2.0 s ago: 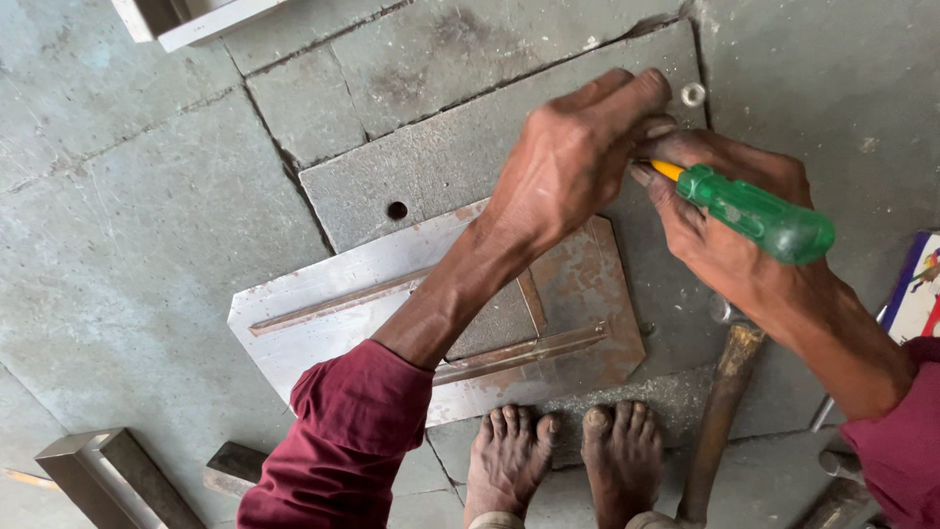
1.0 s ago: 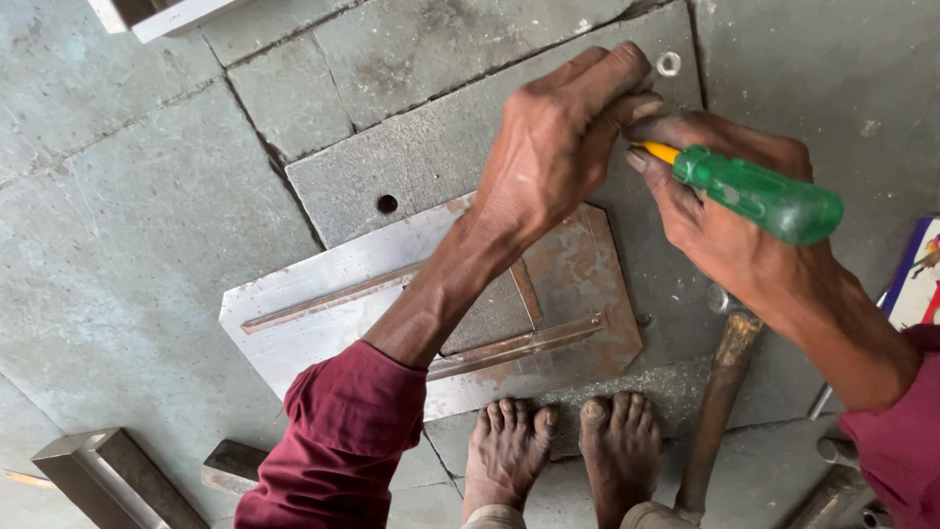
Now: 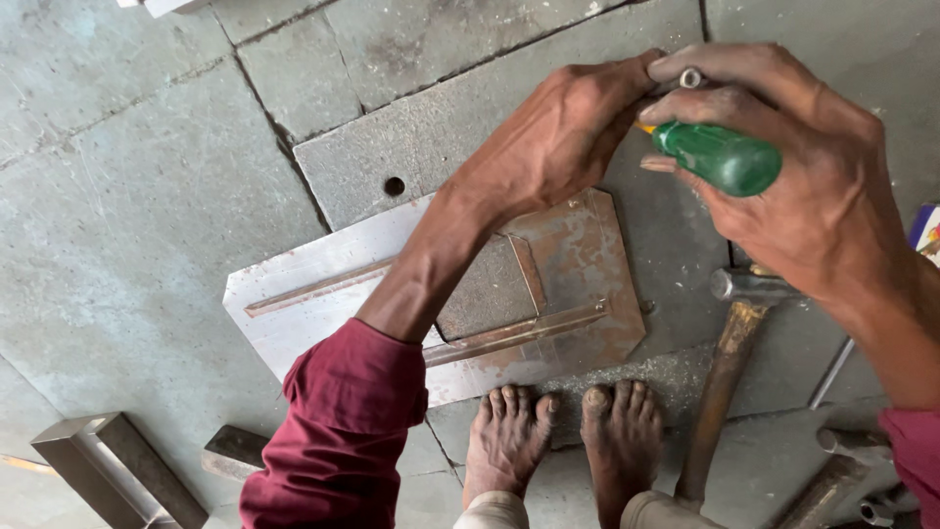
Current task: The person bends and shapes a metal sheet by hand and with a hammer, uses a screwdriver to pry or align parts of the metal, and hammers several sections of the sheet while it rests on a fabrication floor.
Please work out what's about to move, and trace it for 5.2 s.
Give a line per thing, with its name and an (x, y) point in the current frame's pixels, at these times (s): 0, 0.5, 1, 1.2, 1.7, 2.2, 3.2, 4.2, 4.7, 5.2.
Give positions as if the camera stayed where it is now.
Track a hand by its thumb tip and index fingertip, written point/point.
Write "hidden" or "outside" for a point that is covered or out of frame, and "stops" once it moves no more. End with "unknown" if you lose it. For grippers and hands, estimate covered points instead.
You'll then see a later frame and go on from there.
green-handled screwdriver with yellow shaft: (665, 137) (677, 119) (819, 69) (795, 151) (697, 123) (700, 95) (683, 132) (720, 133) (746, 83) (695, 112)
thin pointed steel punch: (676, 87) (675, 96) (750, 106) (790, 112) (630, 84) (656, 92) (649, 110) (665, 111) (583, 73) (608, 131)
left hand: (637, 110)/(671, 68) (608, 108)/(667, 68) (668, 98)/(756, 48) (716, 133)/(779, 88) (630, 114)/(637, 97) (635, 112)/(650, 86) (600, 125)/(645, 82) (593, 108)/(662, 64) (584, 95)/(583, 80) (590, 138)/(607, 118)
right hand: (660, 169)/(670, 110) (683, 130)/(704, 63) (718, 141)/(729, 104) (790, 154)/(814, 112) (693, 133)/(708, 107) (669, 122)/(692, 106) (667, 139)/(689, 135) (679, 127)/(684, 124) (690, 99)/(692, 91) (669, 131)/(677, 102)

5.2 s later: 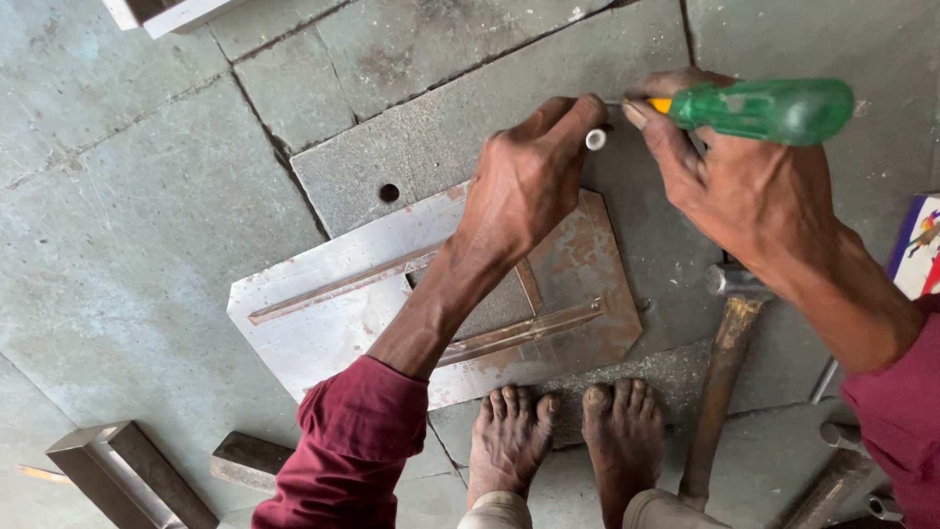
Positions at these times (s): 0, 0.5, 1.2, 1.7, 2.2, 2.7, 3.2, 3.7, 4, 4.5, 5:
green-handled screwdriver with yellow shaft: (679, 107) (665, 117) (692, 120) (651, 134) (680, 128) (670, 134) (672, 130) (675, 132) (669, 128) (669, 128) (656, 124)
thin pointed steel punch: (595, 129) (581, 149) (525, 126) (578, 121) (586, 116) (604, 121) (604, 104) (599, 87) (613, 98) (621, 109) (622, 107)
left hand: (578, 137)/(592, 117) (561, 170)/(592, 126) (538, 125)/(543, 103) (564, 125)/(580, 99) (575, 117)/(582, 95) (563, 137)/(597, 88) (570, 113)/(598, 77) (590, 95)/(595, 68) (575, 117)/(608, 64) (578, 130)/(616, 68) (583, 91)/(625, 69)
right hand: (654, 126)/(662, 98) (652, 114)/(659, 108) (652, 119)/(658, 110) (641, 140)/(644, 126) (652, 136)/(658, 117) (644, 138)/(648, 121) (646, 135)/(647, 111) (647, 135)/(651, 111) (648, 137)/(654, 113) (646, 137)/(650, 118) (640, 133)/(661, 121)

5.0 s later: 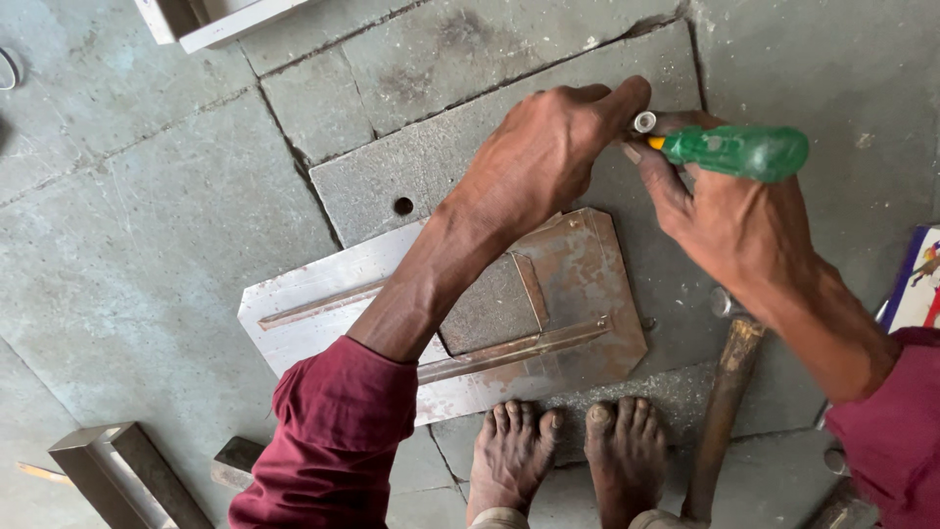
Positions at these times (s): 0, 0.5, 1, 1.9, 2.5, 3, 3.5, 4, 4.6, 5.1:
green-handled screwdriver with yellow shaft: (670, 145) (681, 119) (693, 107) (728, 117) (707, 145) (693, 109) (714, 129) (724, 131) (714, 120) (670, 76)
thin pointed steel punch: (637, 128) (659, 150) (665, 124) (531, 58) (610, 104) (575, 103) (595, 126) (629, 132) (634, 140) (627, 128)
left hand: (600, 111)/(642, 91) (625, 128)/(649, 92) (661, 115)/(736, 49) (550, 55)/(528, 52) (603, 103)/(594, 90) (583, 106)/(574, 101) (590, 131)/(584, 116) (593, 138)/(617, 100) (585, 145)/(630, 104) (585, 136)/(621, 94)
right hand: (654, 154)/(675, 143) (636, 151)/(642, 127) (640, 127)/(671, 100) (626, 127)/(629, 110) (628, 146)/(628, 118) (627, 122)/(613, 121) (642, 131)/(620, 132) (651, 133)/(644, 128) (648, 133)/(640, 108) (652, 128)/(659, 105)

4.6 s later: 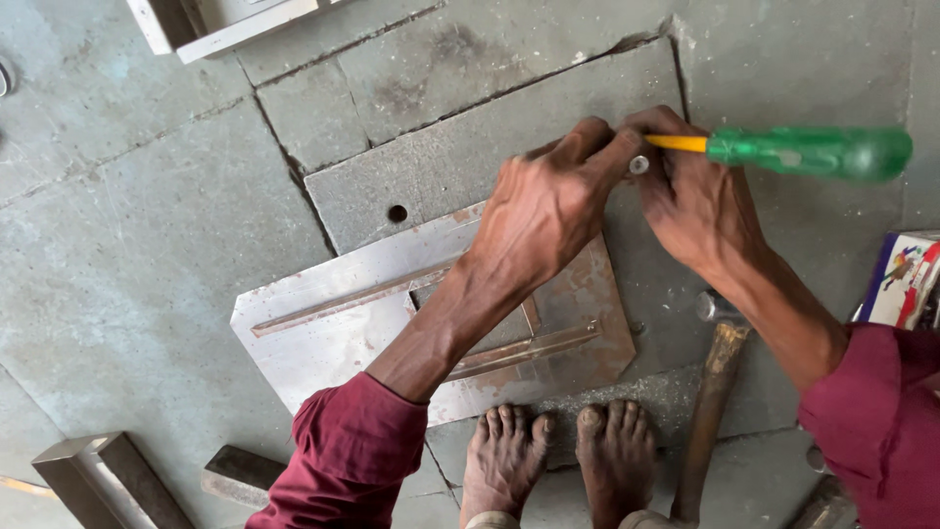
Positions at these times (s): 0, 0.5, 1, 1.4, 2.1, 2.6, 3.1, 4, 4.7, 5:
green-handled screwdriver with yellow shaft: (708, 145) (664, 104) (664, 141) (675, 146) (908, 141) outside stops
thin pointed steel punch: (633, 163) (626, 154) (625, 161) (648, 158) (346, 193) (426, 124) (833, 419) stops
metal sheet with square cutout and rails: (433, 317) (433, 317) (433, 317) (433, 317) (433, 317) (433, 317) (429, 339) (439, 320) (434, 324) (427, 321)
wooden-handled hammer with shiny steel head: (714, 388) (714, 388) (714, 388) (714, 388) (714, 388) (714, 388) (714, 388) (718, 394) (693, 318) (724, 378)
left hand: (589, 168)/(633, 131) (589, 159)/(625, 122) (583, 165)/(638, 111) (618, 146)/(652, 118) (382, 119)/(400, 143) (435, 119)/(437, 85) (523, 267)/(515, 235) (467, 310)/(492, 275) (464, 331)/(482, 287) (468, 308)/(480, 278)
right hand: (646, 157)/(637, 133) (647, 152)/(654, 131) (636, 168)/(649, 123) (640, 149)/(645, 130) (840, 151)/(852, 185) (656, 65)/(675, 51) (683, 292)/(692, 284) (680, 427)/(747, 406) (681, 370)/(727, 335) (704, 420)/(713, 407)

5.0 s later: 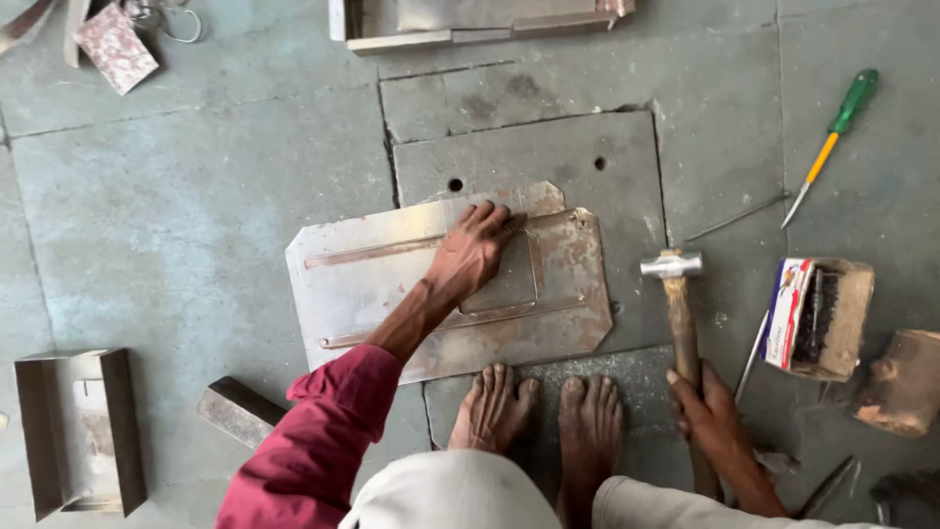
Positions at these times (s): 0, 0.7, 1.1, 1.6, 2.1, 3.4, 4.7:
metal sheet with square cutout and rails: (449, 285) (455, 279) (448, 273) (443, 264) (447, 277) (437, 275) (349, 230)
wooden-handled hammer with shiny steel head: (684, 353) (656, 344) (703, 297) (625, 304) (745, 255) (710, 262) (662, 333)
left hand: (505, 243)/(519, 218) (527, 212)/(538, 203) (515, 209)/(528, 191) (501, 212)/(525, 181) (498, 228)/(524, 195) (484, 243)/(515, 208) (343, 340)/(334, 310)
right hand: (672, 373)/(677, 373) (662, 361)/(653, 346) (693, 321)/(709, 298) (639, 332)/(654, 306) (688, 303)/(699, 275) (672, 322)/(691, 310) (720, 292)/(708, 299)

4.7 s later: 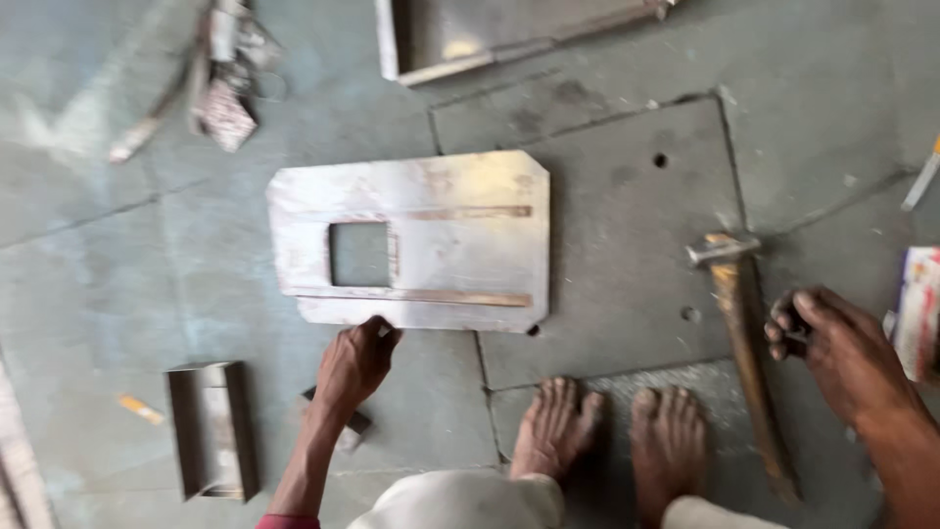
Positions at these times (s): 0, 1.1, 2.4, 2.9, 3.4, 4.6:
metal sheet with square cutout and rails: (411, 242) (440, 203) (426, 184) (439, 193) (430, 202) (426, 202)
wooden-handled hammer with shiny steel head: (742, 350) (742, 350) (742, 350) (744, 336) (732, 336) (662, 230)
left hand: (395, 347)/(388, 319) (521, 264)/(524, 179) (503, 245)/(505, 162) (527, 245)/(525, 164) stops
right hand: (808, 303)/(793, 311) (630, 419)/(644, 405) (605, 234)/(609, 209) (720, 340)/(775, 327) (719, 340)/(729, 316) (661, 252)/(654, 202)

